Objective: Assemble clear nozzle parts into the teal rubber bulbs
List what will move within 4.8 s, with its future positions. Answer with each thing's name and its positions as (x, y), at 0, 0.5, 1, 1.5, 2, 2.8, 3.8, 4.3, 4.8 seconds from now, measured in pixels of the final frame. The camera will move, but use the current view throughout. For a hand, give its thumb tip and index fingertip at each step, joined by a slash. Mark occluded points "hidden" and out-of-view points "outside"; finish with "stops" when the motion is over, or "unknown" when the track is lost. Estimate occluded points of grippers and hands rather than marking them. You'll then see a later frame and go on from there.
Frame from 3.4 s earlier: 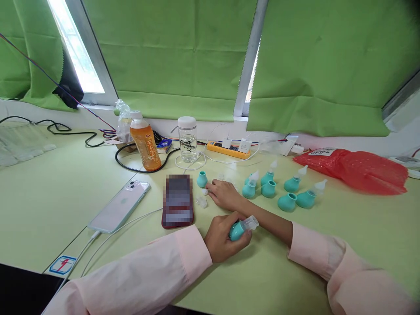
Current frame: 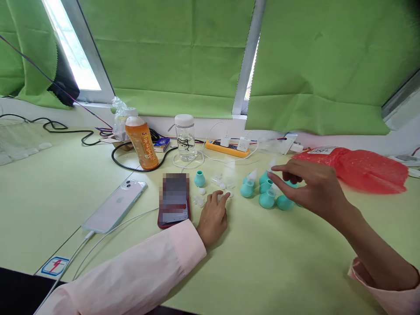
clear plastic nozzle collar: (217, 180) (217, 180) (217, 180) (217, 180) (225, 189) (243, 212) (245, 215) stops
left hand: (221, 211)/(231, 194) (221, 209)/(232, 201) (221, 208)/(228, 202) (227, 211)/(224, 213) (229, 211)/(233, 211) (243, 219)/(242, 214) (240, 213)/(248, 206) (241, 213)/(242, 207) (242, 215)/(244, 208)
right hand: (271, 177)/(272, 174) (283, 189)/(282, 190) (233, 199)/(225, 195) (227, 190)/(222, 183) (224, 189)/(219, 187) (244, 211)/(244, 207) (245, 211)/(247, 215) stops

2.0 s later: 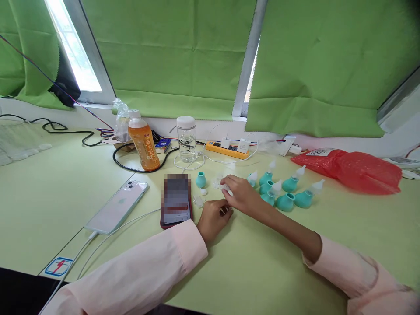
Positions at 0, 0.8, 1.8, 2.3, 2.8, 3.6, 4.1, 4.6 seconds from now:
clear plastic nozzle collar: (227, 190) (244, 212) stops
left hand: (231, 211)/(234, 211) (245, 218)/(244, 214) (242, 213)/(250, 206) (243, 213)/(244, 207) (244, 215)/(245, 209) (236, 221)/(251, 212) (241, 209)/(242, 201) (249, 216)/(254, 223)
right hand: (226, 189)/(221, 187) (246, 211)/(245, 208) (246, 211)/(249, 215) (246, 210)/(250, 215) (246, 211)/(251, 217) (246, 210)/(249, 215) (248, 212)/(251, 212) (247, 215)/(252, 216)

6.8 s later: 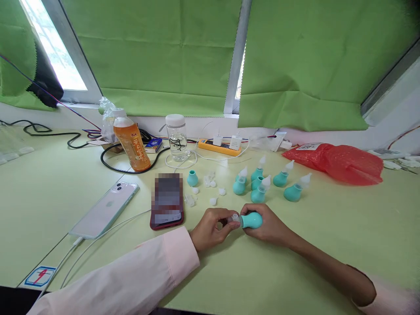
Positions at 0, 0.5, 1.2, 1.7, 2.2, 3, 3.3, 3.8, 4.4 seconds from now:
teal rubber bulb: (252, 220) (254, 223) (255, 220) (254, 223) (253, 224) (262, 215) (280, 190) (276, 193) (273, 196)
clear plastic nozzle collar: (237, 220) (242, 213) (240, 211) (240, 213) (238, 215) (263, 205) (288, 181) (285, 184) (281, 187)
translucent nozzle tip: (213, 201) (220, 202) (230, 204) (230, 207) (229, 208) (263, 196) (293, 172) (290, 176) (285, 182)
left hand: (240, 223)/(239, 228) (223, 199)/(226, 190) (232, 207)/(233, 200) (233, 207)/(234, 206) (237, 212)/(239, 209) (235, 223)/(240, 203) (219, 211)/(219, 196) (217, 213)/(218, 201) (216, 213)/(220, 203)
right hand: (246, 228)/(243, 223) (240, 220)/(246, 225) (242, 220)/(241, 214) (240, 221)/(239, 222) (240, 223)/(239, 223) (256, 210)/(259, 206) (278, 183)/(288, 173) (270, 188)/(275, 174) (275, 180)/(286, 165)

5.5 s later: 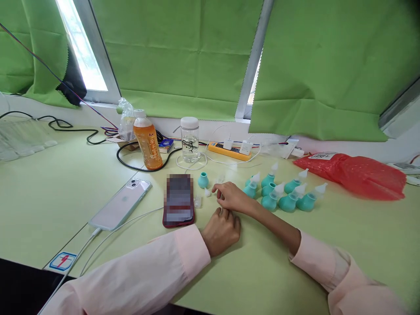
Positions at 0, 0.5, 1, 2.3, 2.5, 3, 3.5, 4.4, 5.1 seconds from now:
clear plastic nozzle collar: (198, 202) (198, 202) (215, 206) (237, 218) (236, 217) (236, 217) (235, 216) (243, 219) (238, 218)
left hand: (233, 224)/(233, 224) (237, 232)/(236, 233) (246, 237)/(244, 233) (245, 226)/(243, 214) (240, 225)/(241, 214) (243, 224)/(241, 213) (240, 223)/(239, 213) (248, 224)/(250, 216) (244, 222)/(243, 215)
right hand: (222, 198)/(212, 193) (212, 200)/(197, 197) (222, 206)/(214, 209) (247, 221)/(245, 219) (249, 218)/(249, 217) (248, 221)/(246, 217) (245, 224)/(246, 219) (250, 217)/(245, 209) (269, 186)/(270, 185)

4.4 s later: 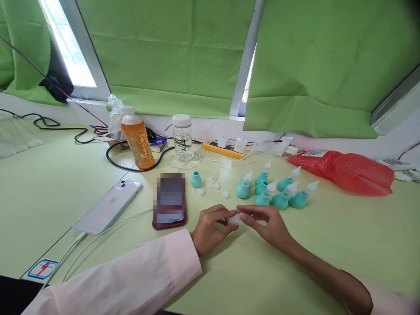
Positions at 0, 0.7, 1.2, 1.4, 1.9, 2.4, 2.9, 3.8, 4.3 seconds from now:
teal rubber bulb: (262, 187) (261, 186) (251, 205) (245, 225) (251, 228) (237, 229) (235, 226) (250, 220) (254, 225)
clear plastic nozzle collar: (236, 219) (231, 218) (224, 209) (224, 207) (233, 219) (224, 220) (223, 218) (248, 199) (245, 216)
left hand: (240, 225)/(241, 216) (236, 222)/(235, 215) (229, 212)/(225, 206) (230, 211)/(224, 202) (230, 208)/(230, 219) (219, 202)/(219, 219) (220, 205)/(219, 218) (225, 207)/(234, 190) (219, 204)/(227, 200)
right hand: (241, 218)/(236, 209) (262, 185)/(263, 184) (258, 200)/(257, 195) (237, 231)/(234, 216) (246, 230)/(241, 226) (235, 224)/(233, 224) (231, 225)/(229, 224) (240, 211)/(236, 210) (240, 224)/(239, 220)

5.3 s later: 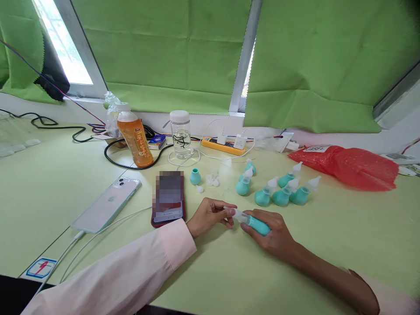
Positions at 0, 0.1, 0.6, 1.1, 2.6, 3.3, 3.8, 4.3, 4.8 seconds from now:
teal rubber bulb: (259, 226) (258, 226) (257, 228) (283, 170) hidden (261, 172) stops
clear plastic nozzle collar: (243, 218) (243, 218) (241, 220) (293, 156) hidden hidden (267, 165) stops
translucent nozzle tip: (233, 213) (233, 213) (232, 214) (303, 147) hidden (269, 159) stops
translucent nozzle tip: (200, 189) (200, 189) (200, 189) (200, 189) (201, 191) hidden hidden (227, 201) (226, 199)
clear plastic nozzle collar: (211, 180) (211, 180) (211, 180) (211, 180) (211, 180) (211, 180) (210, 187) (244, 210) (241, 215)
left hand: (239, 212)/(241, 210) (239, 213)/(242, 210) (240, 214)/(243, 215) (228, 203)/(237, 204) (213, 207)/(216, 198) (208, 208)/(215, 205) (212, 205)/(214, 206) (222, 208)/(222, 204) (217, 217)/(218, 207)
right hand: (245, 225)/(241, 218) (244, 225)/(240, 218) (241, 226)/(236, 227) (285, 163)/(285, 155) unknown

